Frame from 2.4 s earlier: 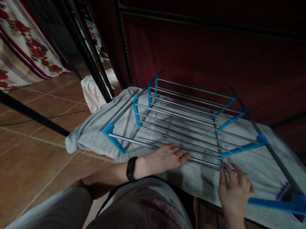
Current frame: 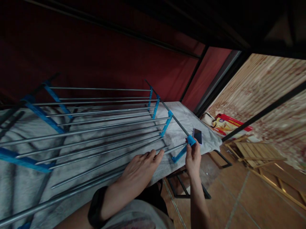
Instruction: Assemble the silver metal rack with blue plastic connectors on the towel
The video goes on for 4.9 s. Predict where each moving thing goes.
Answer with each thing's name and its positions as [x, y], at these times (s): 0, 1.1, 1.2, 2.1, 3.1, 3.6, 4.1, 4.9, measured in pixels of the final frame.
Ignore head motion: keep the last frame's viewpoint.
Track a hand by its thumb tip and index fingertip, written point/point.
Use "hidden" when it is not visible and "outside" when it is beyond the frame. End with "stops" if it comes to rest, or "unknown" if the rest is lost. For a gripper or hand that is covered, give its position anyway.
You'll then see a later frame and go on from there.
silver metal rod: hidden hidden hidden hidden [119, 169] [117, 173] [115, 178] [116, 179]
left hand: [145, 166]/[163, 153] [141, 169]/[163, 154] [141, 169]/[164, 154] [145, 167]/[163, 155] [111, 177]/[123, 168] unknown
right hand: [189, 146]/[192, 138] [188, 147]/[190, 140] [188, 147]/[189, 140] [186, 150]/[190, 141] [157, 170]/[158, 165] [159, 169]/[160, 165] [165, 160]/[165, 161] [167, 161]/[166, 163]

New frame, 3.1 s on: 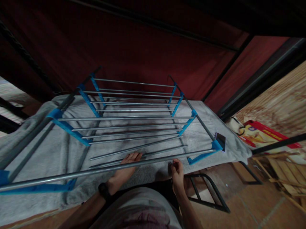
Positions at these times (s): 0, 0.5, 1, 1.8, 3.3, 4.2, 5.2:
silver metal rod: [141, 156] [139, 159] [136, 163] [137, 165] [135, 169] [143, 172] [143, 173]
metal rack with blue connectors: [131, 122] [131, 122] [131, 122] [131, 122] [136, 120] [145, 122] [142, 121]
right hand: [173, 166]/[174, 161] [175, 165]/[175, 162] [183, 158]/[182, 159] [186, 160]/[184, 161] [190, 169]/[189, 165] [171, 175]/[169, 167] [133, 180]/[127, 174]

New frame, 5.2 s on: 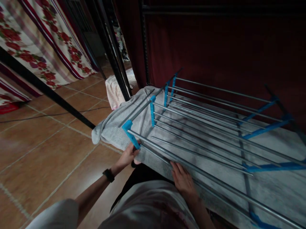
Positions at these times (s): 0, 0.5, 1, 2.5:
right hand: [174, 174]/[170, 164] [167, 166]/[161, 158] stops

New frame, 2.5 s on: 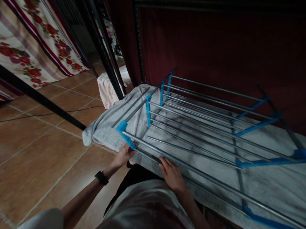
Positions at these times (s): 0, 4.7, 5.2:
silver metal rod: [189, 151] [184, 171] [199, 183]
right hand: [161, 166]/[159, 159] [172, 167]/[175, 166] [187, 172]/[186, 170]

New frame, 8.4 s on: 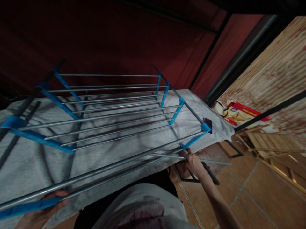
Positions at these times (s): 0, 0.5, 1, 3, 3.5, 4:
silver metal rod: [191, 159] [189, 159] [154, 171] [133, 177] [133, 177] [124, 178]
right hand: [188, 160]/[181, 156] [186, 159]/[181, 156] [154, 172]/[146, 167] [124, 182]/[122, 176] [124, 183]/[122, 177] [125, 180]/[123, 175]

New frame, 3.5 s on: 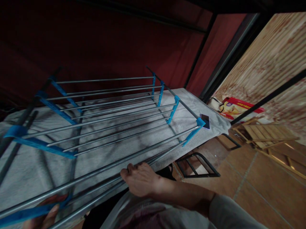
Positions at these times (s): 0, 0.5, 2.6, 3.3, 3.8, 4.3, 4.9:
silver metal rod: [136, 175] [128, 177] [137, 168] [134, 169] [134, 169] [137, 166] [141, 166]
right hand: [128, 182]/[126, 176] [129, 178]/[127, 174] [129, 175]/[135, 173] [91, 196]/[77, 195] [91, 193]/[70, 197] [97, 191]/[83, 193] [100, 188]/[88, 189]

